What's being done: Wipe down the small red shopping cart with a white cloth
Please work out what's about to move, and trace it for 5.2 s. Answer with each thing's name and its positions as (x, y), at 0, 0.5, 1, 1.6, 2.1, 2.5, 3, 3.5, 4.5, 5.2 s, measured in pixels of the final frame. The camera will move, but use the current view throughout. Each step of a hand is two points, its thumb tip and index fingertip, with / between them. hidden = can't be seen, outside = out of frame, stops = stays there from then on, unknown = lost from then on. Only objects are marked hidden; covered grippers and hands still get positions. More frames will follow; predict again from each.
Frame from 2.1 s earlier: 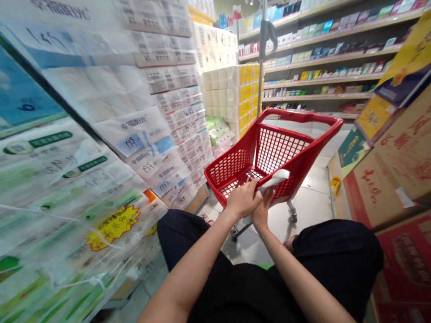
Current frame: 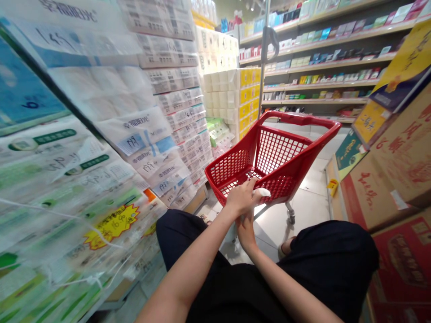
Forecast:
small red shopping cart: (269, 162) (270, 161) (269, 157) (267, 158) (267, 162) (268, 163) (266, 164) (264, 160) (249, 162) (243, 162)
white cloth: (267, 194) (271, 193) (262, 179) (266, 181) (229, 203) (213, 178) (233, 192) (259, 219) (231, 188) (227, 191)
left hand: (259, 191)/(257, 179) (252, 184)/(256, 175) (247, 181)/(249, 172) (265, 180)/(269, 170) (226, 200)/(235, 192) (211, 187)/(218, 184) (238, 201)/(239, 196) (265, 208)/(265, 202) (234, 195)/(235, 189) (220, 199)/(224, 185)

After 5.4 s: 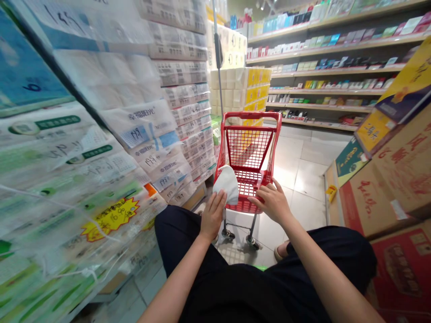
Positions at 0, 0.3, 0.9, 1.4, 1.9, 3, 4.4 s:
small red shopping cart: (248, 161) (247, 162) (248, 162) (248, 160) (248, 161) (260, 157) (263, 157)
white cloth: (226, 184) (221, 208) (224, 208) (224, 206) (222, 200) (241, 199) (245, 204)
left hand: (220, 208)/(227, 195) (223, 215)/(227, 202) (228, 217)/(232, 202) (226, 221)/(233, 203) (227, 213)/(232, 199) (241, 214)/(247, 198) (253, 214)/(254, 197)
right hand: (252, 197)/(257, 200) (251, 197)/(256, 200) (252, 196)/(257, 200) (251, 194)/(257, 198) (250, 194)/(257, 198) (254, 190)/(258, 194) (260, 190)/(258, 192)

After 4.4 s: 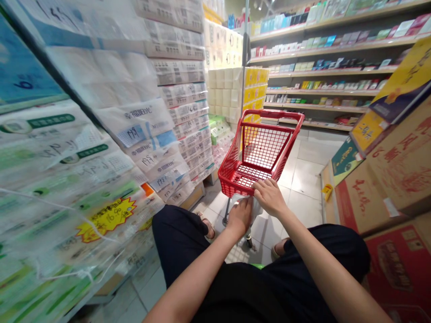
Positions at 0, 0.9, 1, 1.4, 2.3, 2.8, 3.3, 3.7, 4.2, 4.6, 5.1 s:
white cloth: (242, 204) (248, 205) (247, 204) (243, 205) (242, 205) (238, 206) (237, 205) (238, 201) (231, 201) (236, 204) (229, 199)
left hand: (250, 213)/(251, 196) (254, 214)/(257, 197) (255, 214)/(256, 197) (249, 218)/(255, 202) (243, 215)/(250, 199) (235, 220)/(244, 203) (236, 220)/(243, 201) (241, 215)/(245, 198) (231, 216)/(238, 199) (235, 215)/(240, 199) (228, 204)/(233, 197)
right hand: (256, 190)/(255, 192) (258, 189)/(250, 185) (257, 188)/(250, 184) (257, 188)/(250, 184) (257, 189)/(250, 182) (257, 189)/(250, 181) (257, 189)/(249, 180) (255, 190)/(250, 186) (251, 192)/(255, 193) stops

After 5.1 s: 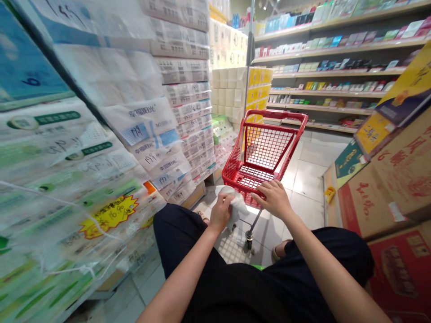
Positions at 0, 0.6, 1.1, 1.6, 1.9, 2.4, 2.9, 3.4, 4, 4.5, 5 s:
white cloth: (230, 199) (227, 203) (253, 196) (210, 167) (229, 194) (229, 193) (249, 212) (244, 189) (241, 202) (223, 202) (263, 227)
left hand: (229, 205)/(235, 198) (228, 203)/(228, 200) (246, 197)/(254, 190) (208, 181)/(210, 172) (226, 189)/(223, 184) (238, 200)/(239, 193) (248, 211)/(253, 211) (249, 196)/(249, 183) (240, 206)/(245, 204) (220, 200)/(221, 194) (258, 227)/(269, 218)

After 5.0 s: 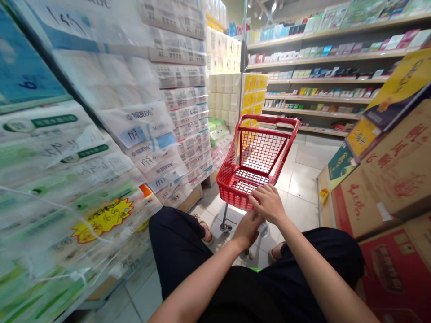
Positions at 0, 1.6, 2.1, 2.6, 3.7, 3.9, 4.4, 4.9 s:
white cloth: (259, 228) (230, 220) (238, 209) (252, 201) (223, 190) (221, 188) (230, 193) (253, 197)
left hand: (254, 227)/(264, 218) (230, 203)/(227, 203) (238, 213)/(238, 206) (251, 204)/(253, 199) (227, 188)/(233, 182) (224, 186)/(231, 182) (260, 201)/(261, 185) (238, 198)/(238, 186)
right hand: (251, 196)/(254, 199) (251, 197)/(253, 198) (251, 196)/(254, 199) (255, 194)/(255, 200) (264, 194)/(257, 198) (264, 194)/(256, 197) (260, 194)/(256, 183) (268, 179)/(264, 177)

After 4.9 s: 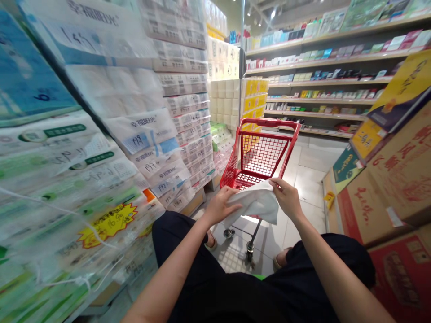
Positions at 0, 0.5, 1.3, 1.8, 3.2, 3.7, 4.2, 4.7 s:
small red shopping cart: (259, 164) (259, 165) (260, 168) (264, 177) (255, 176) (258, 177) (258, 178) (257, 175)
white cloth: (256, 202) (237, 193) (234, 191) (252, 221) (252, 214) (230, 177) (226, 173) (245, 201)
left hand: (240, 203)/(240, 190) (248, 200)/(253, 191) (238, 198)/(238, 195) (265, 225)/(258, 218) (261, 223)/(264, 216) (234, 171)/(236, 169) (231, 163)/(233, 160) (254, 213)/(247, 195)
right hand: (271, 184)/(267, 182) (262, 190)/(257, 188) (265, 198)/(264, 199) (271, 208)/(273, 216) (280, 208)/(280, 215) (278, 208)/(277, 213) (277, 211)/(282, 217) (272, 209)/(276, 216)

